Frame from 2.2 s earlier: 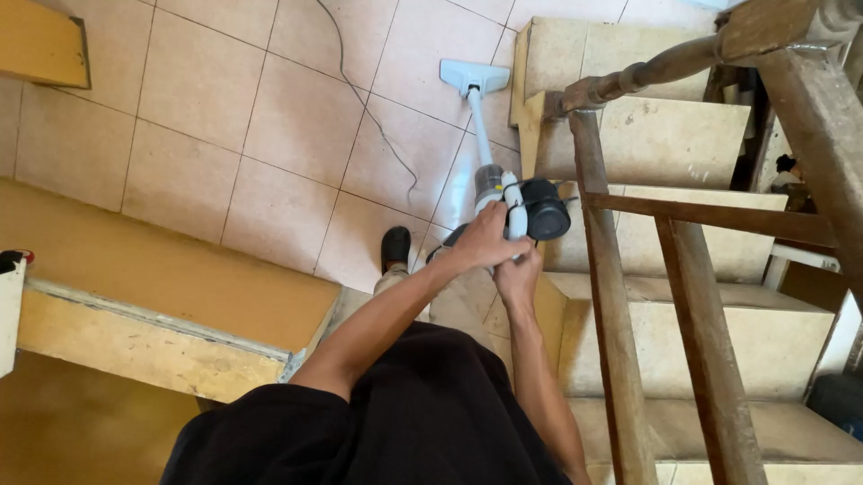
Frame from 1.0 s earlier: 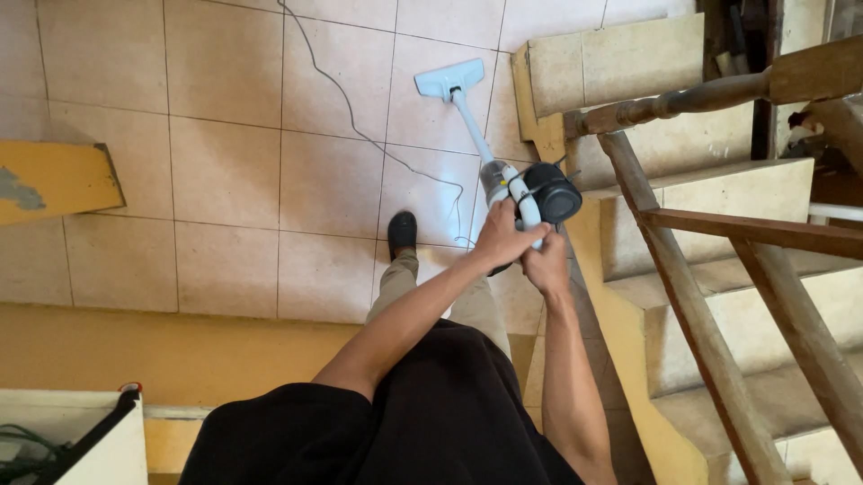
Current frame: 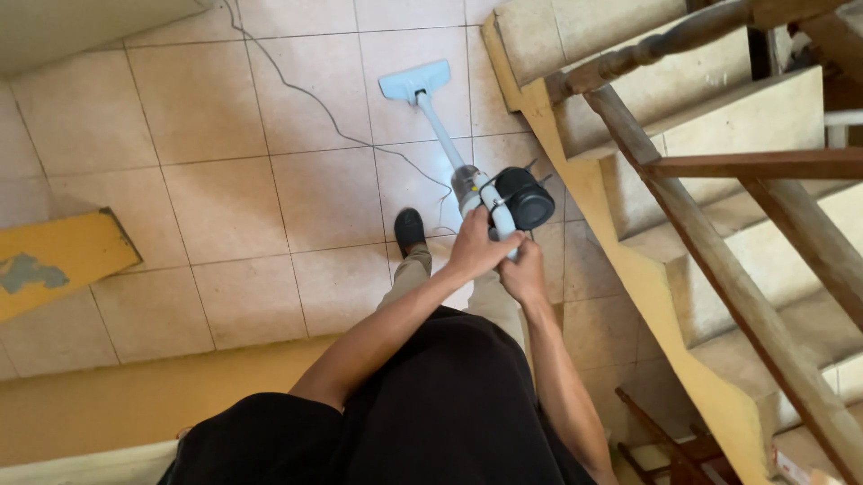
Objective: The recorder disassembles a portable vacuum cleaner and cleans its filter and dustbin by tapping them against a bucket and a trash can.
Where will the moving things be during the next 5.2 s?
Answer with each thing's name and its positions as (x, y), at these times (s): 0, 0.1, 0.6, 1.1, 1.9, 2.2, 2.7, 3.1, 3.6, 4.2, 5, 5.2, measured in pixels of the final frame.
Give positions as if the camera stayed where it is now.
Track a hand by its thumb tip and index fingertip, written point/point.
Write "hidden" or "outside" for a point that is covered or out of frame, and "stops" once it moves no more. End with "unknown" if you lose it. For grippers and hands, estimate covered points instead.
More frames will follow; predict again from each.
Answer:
white vacuum motor body with handle and black cylinder: (499, 210) (495, 215) (528, 314) (515, 363) (486, 265) (469, 257) (473, 244) (441, 276) (484, 264) (490, 283) (507, 295) (479, 321)
clear vacuum dustbin with wand and floor head: (467, 181) (464, 181) (493, 270) (498, 315) (488, 224) (474, 212) (483, 208) (458, 229) (501, 238) (517, 260) (534, 277) (508, 296)
left hand: (520, 235)/(493, 219) (516, 238)/(495, 223) (544, 360)/(531, 322) (523, 412)/(516, 366) (470, 291)/(473, 260) (449, 282)/(458, 250) (454, 268)/(464, 239) (414, 299)/(434, 267) (456, 283)/(475, 257) (465, 303)/(480, 275) (483, 317)/(505, 290) (450, 348)/(467, 320)
right hand: (497, 254)/(498, 247) (492, 256)/(489, 248) (529, 343)/(524, 343) (502, 384)/(493, 379) (455, 271)/(452, 270) (436, 263)/(432, 263) (442, 250)/(441, 246) (411, 274)/(408, 274) (445, 266)/(447, 264) (457, 286)/(465, 282) (472, 300)/(482, 296) (445, 327)/(450, 323)

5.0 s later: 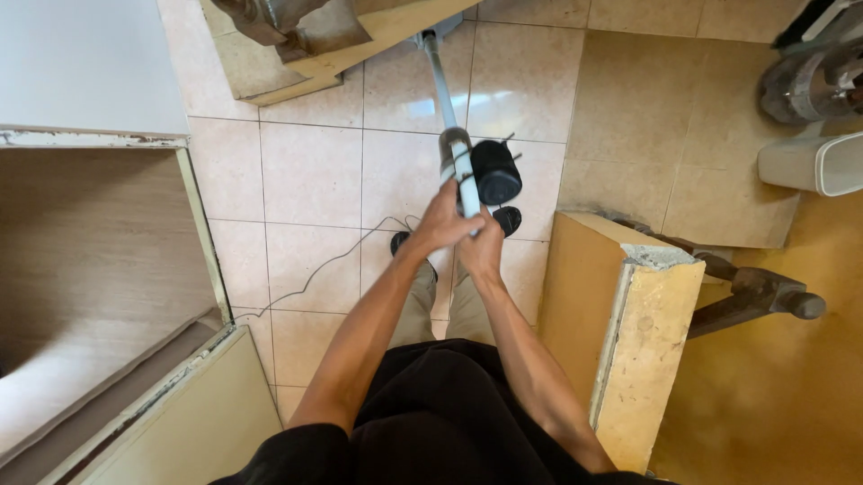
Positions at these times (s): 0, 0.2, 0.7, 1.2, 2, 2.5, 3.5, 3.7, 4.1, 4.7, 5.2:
white vacuum motor body with handle and black cylinder: (469, 182) (494, 219) (523, 171) (568, 167) (506, 318) (476, 376) (472, 434) (472, 455) outside outside outside
clear vacuum dustbin with wand and floor head: (454, 144) (474, 177) (515, 130) (551, 128) (494, 270) (474, 333) (465, 392) (465, 398) (463, 441) (475, 465) (486, 414)
left hand: (482, 221)/(467, 179) (506, 266)/(491, 230) (530, 212)/(515, 177) (583, 208)/(564, 177) (508, 310)/(506, 315) (478, 361)/(468, 369) (404, 384)/(405, 379) (425, 379)/(425, 377) (473, 404)/(472, 408) (477, 411)/(480, 417) (495, 373)/(502, 385)
right hand: (462, 225)/(465, 210) (486, 261)/(487, 252) (514, 214)/(514, 202) (558, 209)/(559, 200) (490, 350)/(495, 344) (458, 407)/(464, 398) (469, 460)/(472, 455) outside/(469, 484) outside outside outside

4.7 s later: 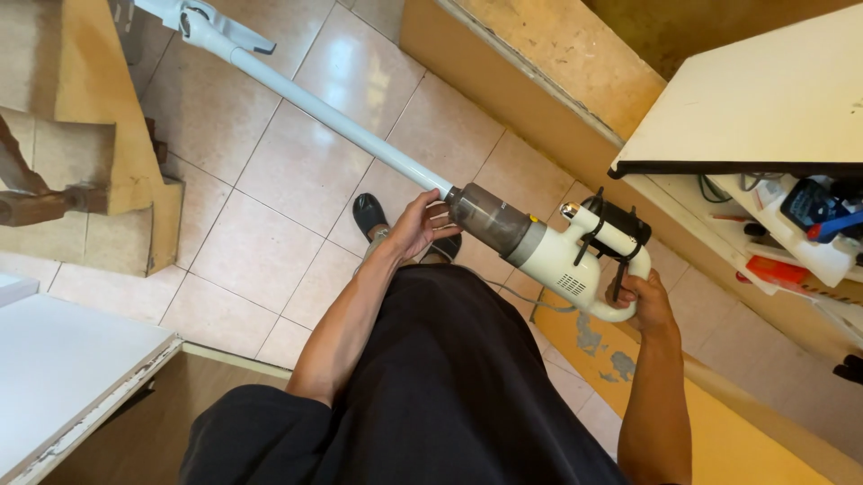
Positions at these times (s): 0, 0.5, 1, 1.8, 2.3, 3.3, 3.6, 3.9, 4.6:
white vacuum motor body with handle and black cylinder: (577, 263) (535, 233) (389, 102) outside outside outside outside outside outside
clear vacuum dustbin with wand and floor head: (492, 222) (446, 183) (353, 84) outside outside outside outside outside outside
left hand: (435, 190)/(456, 194) (401, 150)/(432, 154) (334, 77)/(360, 71) outside outside outside outside outside outside
right hand: (623, 278)/(626, 278) (570, 268)/(570, 263) (410, 136)/(419, 123) outside outside outside outside outside outside

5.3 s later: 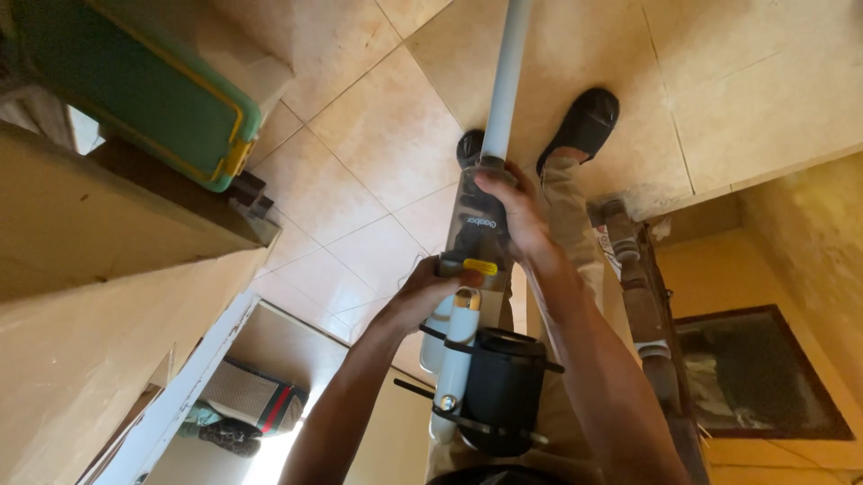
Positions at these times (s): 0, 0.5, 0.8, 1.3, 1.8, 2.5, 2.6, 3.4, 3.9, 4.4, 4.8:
white vacuum motor body with handle and black cylinder: (465, 361) (454, 364) (452, 364) (449, 376) (454, 378) (446, 393) (442, 396) (449, 407) stops
clear vacuum dustbin with wand and floor head: (481, 220) (489, 222) (489, 223) (482, 224) (478, 229) (476, 237) (476, 232) (487, 234) (482, 234) (476, 231) (474, 228)
left hand: (481, 281)/(481, 274) (467, 291)/(469, 280) (461, 282)/(464, 275) (459, 296)/(469, 298) (464, 305)/(475, 295) (464, 341)/(478, 306) (463, 342)/(475, 300) (458, 349)/(461, 278) (461, 341)/(450, 279) (468, 350)/(442, 272) (468, 339)/(439, 272)
right hand: (481, 178)/(484, 161) (494, 179)/(479, 176) (499, 181)/(477, 173) (491, 180)/(471, 174) (488, 186)/(465, 178) (485, 187)/(465, 178) (489, 188)/(473, 180) (485, 297)/(516, 240) (466, 307)/(506, 250) (462, 303)/(490, 255) (459, 307)/(491, 259)

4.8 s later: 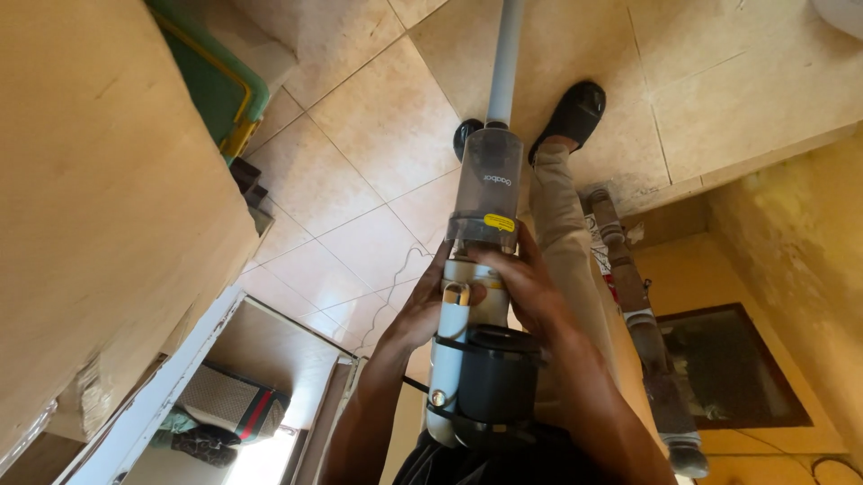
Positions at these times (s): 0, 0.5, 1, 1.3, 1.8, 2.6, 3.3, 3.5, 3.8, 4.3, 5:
white vacuum motor body with handle and black cylinder: (465, 348) (471, 353) (472, 350) (468, 348) (463, 348) (466, 350) (467, 333) (466, 330) (468, 323) (486, 317) (468, 296)
clear vacuum dustbin with wand and floor head: (489, 186) (493, 183) (498, 185) (500, 185) (499, 185) (504, 183) (507, 182) (506, 186) (502, 187) (511, 189) (482, 189)
left hand: (484, 288)/(453, 234) (488, 303)/(439, 218) (489, 302)/(443, 218) (489, 303)/(446, 219) (485, 298)/(448, 220) (486, 309)/(453, 221) (491, 318)/(464, 219) (488, 317)/(469, 220) (485, 313)/(467, 220) (506, 307)/(471, 217) (482, 291)/(441, 212)
right hand: (478, 255)/(502, 219) (490, 248)/(516, 226) (481, 254)/(512, 220) (480, 253)/(517, 220) (487, 249)/(514, 217) (509, 234)/(524, 215) (494, 226)/(524, 212) (494, 227)/(526, 214) (490, 233)/(519, 216) (504, 235)/(516, 213) (475, 233)/(482, 207)

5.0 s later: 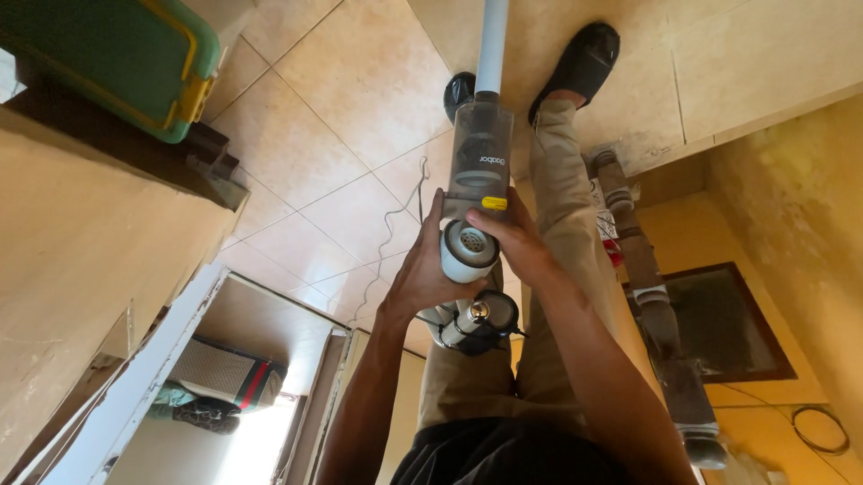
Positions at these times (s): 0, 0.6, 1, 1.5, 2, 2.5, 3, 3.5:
white vacuum motor body with handle and black cylinder: (465, 290) (466, 304) (471, 303) (474, 303) (475, 310) (478, 313) (472, 310) (461, 300)
clear vacuum dustbin with wand and floor head: (480, 160) (496, 156) (497, 155) (491, 152) (493, 153) (502, 156) (492, 154) (485, 150)
left hand: (482, 283)/(431, 191) (483, 302)/(447, 194) (486, 297)/(446, 187) (490, 302)/(441, 187) (495, 307)/(434, 191) (500, 309)/(445, 191) (490, 309)/(438, 194) (478, 298)/(429, 185)
right hand: (473, 215)/(480, 182) (474, 223)/(482, 197) (482, 230)/(482, 194) (479, 222)/(479, 200) (462, 242)/(477, 202) (489, 217)/(496, 200) (471, 225)/(477, 200) (491, 245)/(482, 191)

